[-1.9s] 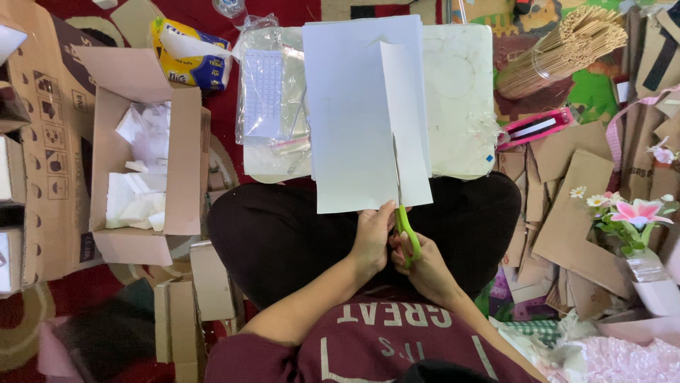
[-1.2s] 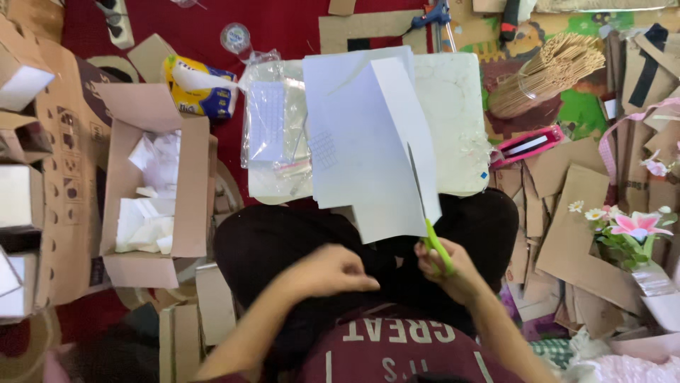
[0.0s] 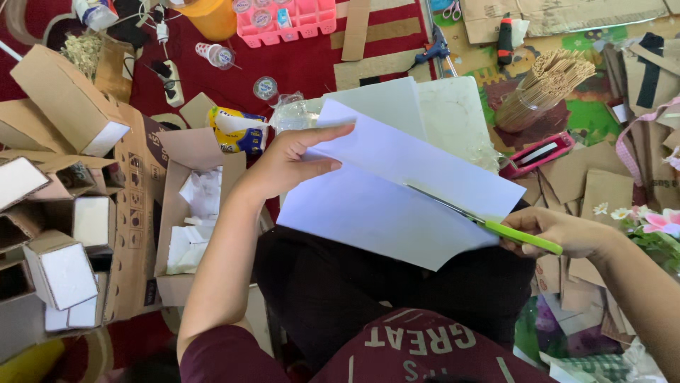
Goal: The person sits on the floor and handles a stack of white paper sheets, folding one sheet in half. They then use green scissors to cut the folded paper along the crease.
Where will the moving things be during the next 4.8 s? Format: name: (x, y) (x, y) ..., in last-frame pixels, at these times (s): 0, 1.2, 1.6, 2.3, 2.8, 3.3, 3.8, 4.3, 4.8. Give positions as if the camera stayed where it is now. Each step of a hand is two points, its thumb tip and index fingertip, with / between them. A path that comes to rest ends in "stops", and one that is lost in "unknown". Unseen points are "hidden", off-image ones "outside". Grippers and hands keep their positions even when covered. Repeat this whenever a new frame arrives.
green-handled scissors: (484, 222) (476, 223) (477, 221) (474, 218) (472, 216) (465, 217) stops
large white paper sheet: (367, 213) (376, 217) (372, 212) (371, 218) (385, 228) (385, 228) (386, 229) (387, 226) (397, 220)
long white paper strip: (420, 162) (408, 164) (402, 158) (411, 163) (421, 166) (423, 168) (424, 171) (426, 170) (432, 170)
left hand: (338, 167)/(350, 127) (351, 179)/(364, 137) (346, 179)/(358, 135) (352, 178)/(366, 134) (360, 182)/(376, 139) (361, 188)/(383, 145) (370, 192)/(390, 149) (370, 191)/(392, 148) (377, 183)/(395, 145)
right hand: (523, 257)/(508, 252) (513, 255)/(509, 248) (514, 252)/(511, 247) (510, 252)/(510, 244) (507, 250)/(505, 241) (499, 249)/(499, 242) (495, 249)/(492, 242) stops

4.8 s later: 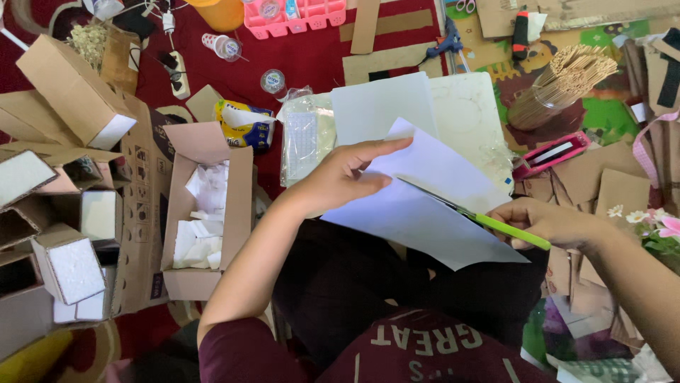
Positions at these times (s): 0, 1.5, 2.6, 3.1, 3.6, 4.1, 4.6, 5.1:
green-handled scissors: (474, 216) (461, 210) (451, 215) (453, 227) (459, 125) (444, 148) stops
large white paper sheet: (409, 221) (410, 220) (398, 252) (406, 297) (355, 245) (285, 293) (303, 210) (319, 165)
long white paper strip: (446, 170) (426, 165) (432, 179) (442, 188) (405, 142) (393, 190) (513, 92) (522, 97)
left hand: (389, 182)/(408, 143) (397, 192)/(416, 146) (404, 207)/(424, 160) (409, 224)/(428, 197) (355, 173)/(369, 124) (352, 218)/(384, 183) (315, 108)/(347, 73) (339, 102)/(361, 92)
right hand: (510, 252)/(504, 243) (497, 247)/(491, 239) (487, 251)/(477, 242) (486, 266)/(475, 252) (460, 143)/(479, 151) (440, 194)/(413, 142) (491, 109)/(495, 101) (504, 116)/(507, 112)

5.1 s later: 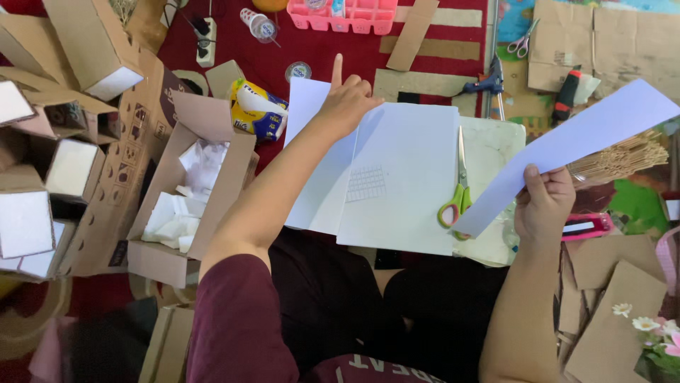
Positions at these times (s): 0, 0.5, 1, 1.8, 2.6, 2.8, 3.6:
long white paper strip: (558, 149) (537, 136) (529, 139) (513, 163) (466, 119) (467, 120) (411, 107)
small paper with printed grid: (367, 184) hidden hidden (423, 169) hidden hidden hidden
left hand: (356, 106)/(383, 101) (393, 192)/(380, 176) (369, 186)/(396, 168) (404, 145)/(405, 144) (433, 166)/(436, 156) (432, 168)/(436, 156) (401, 153)/(412, 138)
right hand: (532, 165)/(537, 162) (521, 153)/(525, 151) (518, 152)/(523, 155) (514, 169)/(520, 167) (461, 131)/(474, 132) (463, 131)/(476, 132) (425, 164)/(432, 147)

